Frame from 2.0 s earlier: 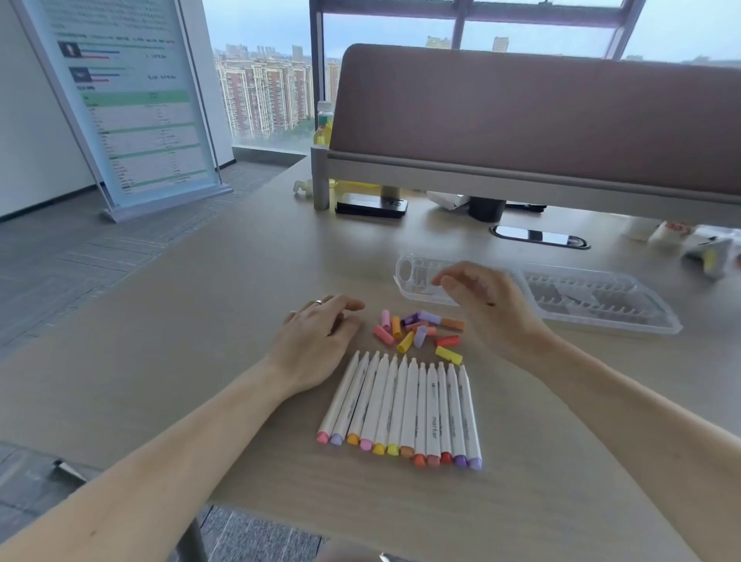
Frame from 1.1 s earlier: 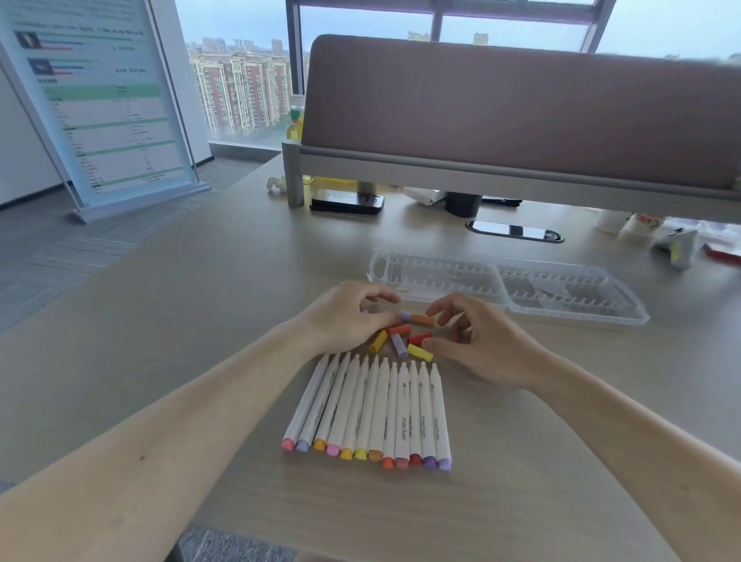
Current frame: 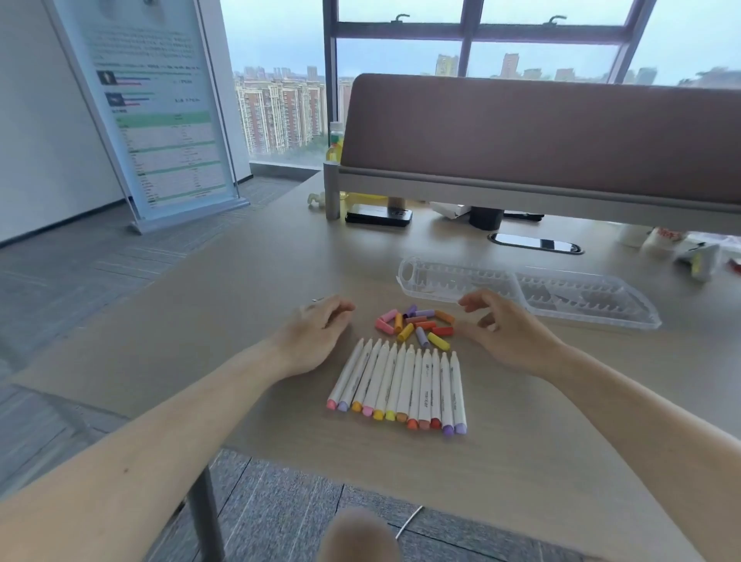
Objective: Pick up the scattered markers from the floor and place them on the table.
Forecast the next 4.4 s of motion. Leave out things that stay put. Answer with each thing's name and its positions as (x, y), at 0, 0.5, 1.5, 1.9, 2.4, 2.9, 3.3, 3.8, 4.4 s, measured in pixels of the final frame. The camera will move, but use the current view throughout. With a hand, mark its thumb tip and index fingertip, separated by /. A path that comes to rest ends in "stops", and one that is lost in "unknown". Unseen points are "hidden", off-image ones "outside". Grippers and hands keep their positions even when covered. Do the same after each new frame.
left hand: (345, 310)/(354, 306) (131, 434)/(135, 404) outside outside outside outside outside outside outside
right hand: (454, 321)/(457, 302) (354, 355)/(351, 321) outside outside outside outside outside outside outside

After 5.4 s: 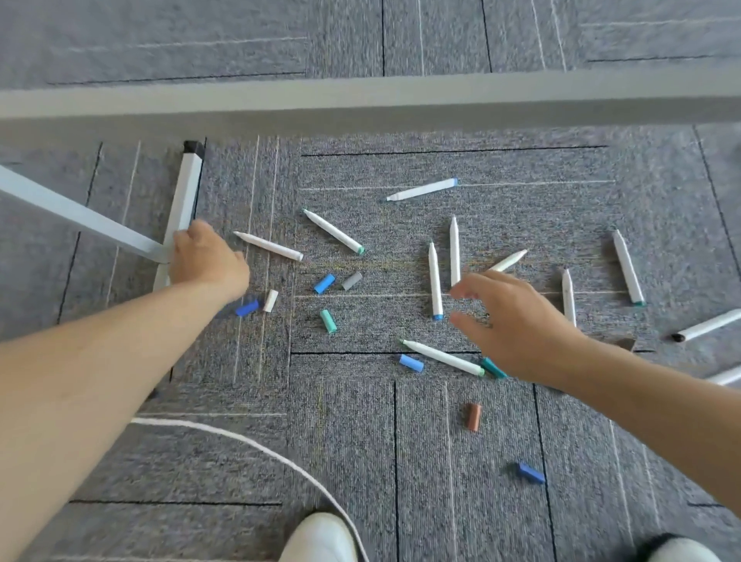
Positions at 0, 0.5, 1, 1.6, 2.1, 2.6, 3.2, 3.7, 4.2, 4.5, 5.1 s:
white marker with dark blue end: hidden (213, 241) (365, 244) (433, 301) (464, 273) (497, 296) (567, 301) hidden hidden hidden hidden
white marker with pale gray end: (269, 246) (269, 246) (280, 248) (294, 250) (474, 254) (510, 294) hidden hidden hidden hidden hidden
white marker with mint green end: (333, 232) (333, 232) (333, 232) (333, 232) (333, 232) (333, 234) (588, 303) (574, 306) (599, 323) (576, 334) hidden
white marker with light blue end: (423, 190) (423, 190) (423, 190) (423, 190) (423, 190) (423, 190) (423, 190) (460, 204) (610, 344) (589, 358) hidden
white marker with bright blue end: (434, 282) (434, 282) (434, 282) (434, 282) (434, 282) (434, 282) (434, 282) (434, 282) (434, 282) (428, 283) (617, 375)
bundle of white markers: hidden hidden hidden hidden hidden (506, 293) (584, 301) (578, 307) (605, 330) (585, 342) (601, 362)
left hand: (235, 252)/(202, 236) (220, 269)/(196, 254) (338, 238)/(340, 230) (306, 241)/(290, 268) (475, 274)/(454, 286) (344, 226)/(318, 245) (486, 224)/(481, 226) (445, 200)/(450, 197) (515, 234)/(520, 224) (433, 278)/(416, 274) (638, 397)/(605, 350)
right hand: (451, 309)/(451, 286) (450, 315)/(451, 293) (440, 245)/(414, 285) (429, 283)/(408, 287) (442, 239)/(429, 266) (498, 257)/(481, 270) (566, 268)/(553, 279) (595, 247)/(548, 278) (576, 275)/(565, 302) (558, 303)/(551, 322) (590, 310)/(557, 327)

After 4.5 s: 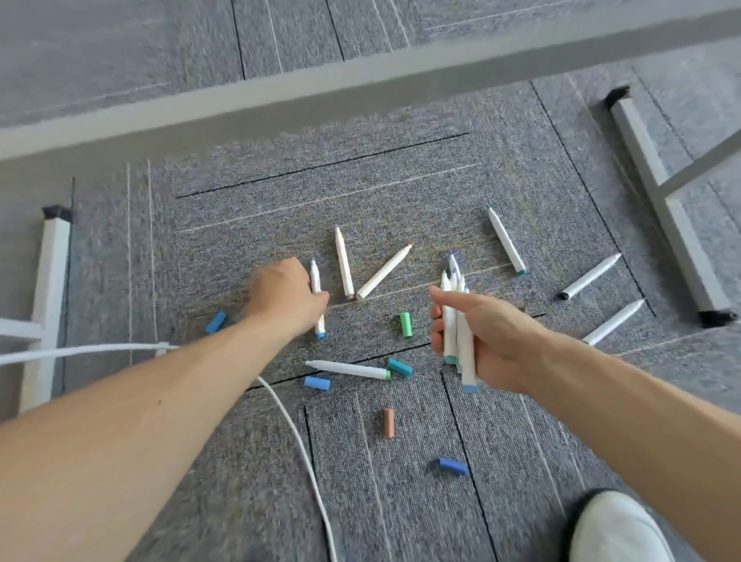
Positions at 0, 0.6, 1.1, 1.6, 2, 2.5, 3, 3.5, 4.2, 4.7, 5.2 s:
white marker with bright blue end: (317, 299) (476, 353) hidden hidden hidden hidden hidden hidden hidden hidden hidden
white marker with light green end: (348, 370) hidden hidden (376, 363) (465, 341) (490, 323) (530, 318) hidden hidden hidden hidden
white marker with dark brown end: (344, 263) (344, 263) (344, 263) (344, 263) (344, 263) (344, 248) (552, 317) hidden hidden hidden hidden
white marker with light brown end: (384, 272) (384, 272) (384, 272) (384, 272) (384, 272) (384, 272) (449, 260) (561, 309) hidden hidden hidden
white marker with navy end: (455, 277) (455, 277) (455, 277) (455, 277) (455, 277) (455, 277) (455, 277) (455, 277) (630, 310) hidden hidden
white marker with gray end: (614, 322) (614, 322) (614, 322) (614, 322) (614, 322) (614, 322) (614, 322) (614, 322) (613, 319) (613, 316) (683, 347)
white marker with black end: (591, 276) (591, 276) (591, 276) (591, 276) (591, 276) (591, 276) (591, 276) (591, 276) (591, 276) (591, 276) (611, 266)
bundle of white markers: (457, 324) (473, 341) (468, 350) (468, 344) (476, 340) (507, 327) (546, 318) (565, 312) (662, 325) (737, 368) (715, 351)
left hand: (325, 292)/(306, 292) (486, 370)/(455, 331) (431, 408)/(416, 357) (372, 353)/(372, 352) (437, 322)/(464, 313) (348, 263)/(336, 267) (454, 265)/(442, 257) (567, 304)/(557, 294) (652, 304)/(634, 297) (616, 331)/(613, 318) (654, 283)/(636, 285)
right hand: (425, 291)/(424, 311) (450, 292)/(429, 315) (435, 311)/(426, 333) (433, 299)/(430, 324) (451, 290)/(430, 320) (478, 292)/(468, 309) (525, 274)/(510, 298) (559, 249)/(515, 286) (677, 260)/(608, 295) (714, 319)/(697, 343) (683, 309)/(677, 329)

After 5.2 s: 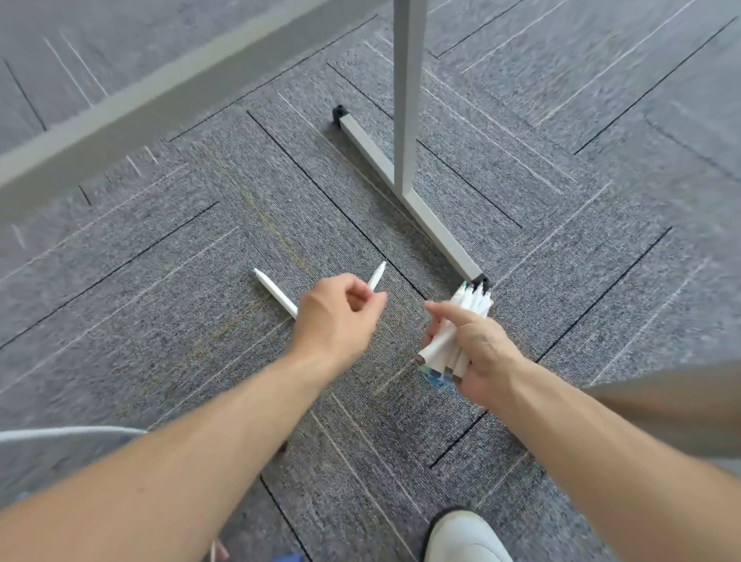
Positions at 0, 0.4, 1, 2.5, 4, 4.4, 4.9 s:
white marker with black end: (375, 278) (423, 299) (413, 341) hidden hidden hidden hidden
white marker with teal end: (277, 293) (277, 293) (293, 283) hidden hidden hidden hidden
bundle of white markers: (456, 334) (447, 330) (416, 340) hidden hidden hidden hidden
left hand: (385, 294)/(374, 301) (423, 314)/(408, 313) (298, 300)/(288, 295) unknown
right hand: (417, 307)/(425, 324) (420, 283)/(408, 312) (383, 303)/(390, 321) unknown

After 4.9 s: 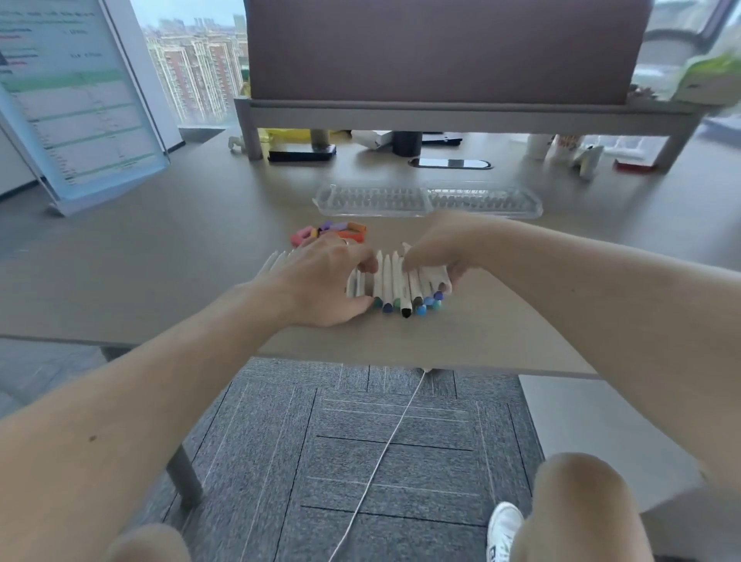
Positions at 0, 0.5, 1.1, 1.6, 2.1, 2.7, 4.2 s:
bundle of white markers: (411, 283) (426, 283) (428, 285) (430, 284) (434, 284) (441, 284) (448, 285)
left hand: (370, 301)/(366, 275) (422, 310)/(419, 259) (428, 311)/(419, 270) (432, 318)/(417, 276) (442, 313)/(427, 277) (444, 312)/(442, 272) (446, 311)/(451, 263)
right hand: (407, 264)/(421, 262) (434, 307)/(427, 258) (440, 312)/(431, 273) (443, 305)/(432, 281) (445, 310)/(437, 290) (468, 311)/(451, 292) (455, 310)/(449, 286)

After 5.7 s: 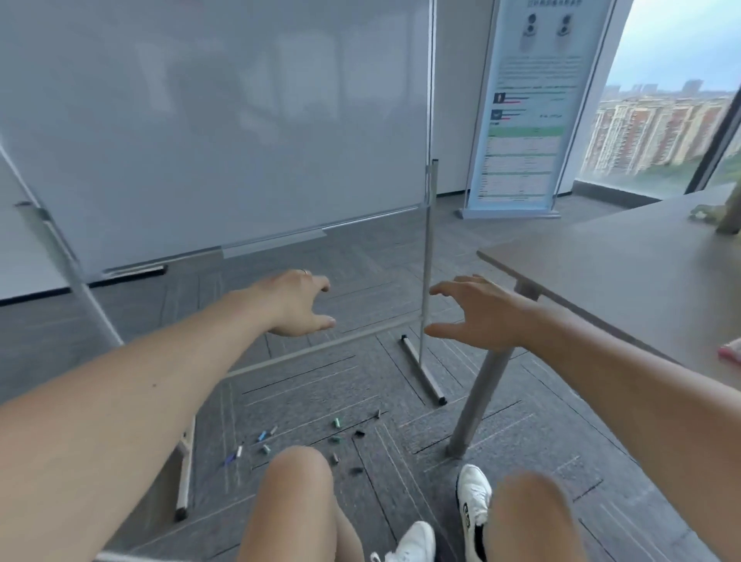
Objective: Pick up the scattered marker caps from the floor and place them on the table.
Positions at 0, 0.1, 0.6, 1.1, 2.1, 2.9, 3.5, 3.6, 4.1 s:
white marker cap: (240, 451) (240, 451) (240, 451) hidden hidden hidden (299, 439) (301, 438) hidden
dark blue marker cap: (230, 459) (230, 459) (230, 459) hidden hidden (227, 462) (307, 443) (310, 443) (323, 437)
mint green marker cap: (265, 448) (265, 448) (265, 448) (265, 448) (265, 448) (265, 448) (265, 448) (262, 449) (320, 436)
left hand: (338, 321)/(328, 285) (315, 329)/(305, 294) (212, 377)/(204, 357) (228, 421)/(225, 409) (231, 463)/(233, 459) (224, 466)/(227, 461) (266, 444)/(260, 441) (269, 450)/(261, 447) (272, 430)/(266, 426)
right hand: (423, 329)/(429, 288) (405, 334)/(410, 293) (295, 369)/(302, 333) (281, 400)/(284, 383) (276, 437)/(280, 438) (290, 430)/(282, 445) (302, 440)/(296, 442) (305, 438)/(298, 441) (319, 430)/(314, 433)

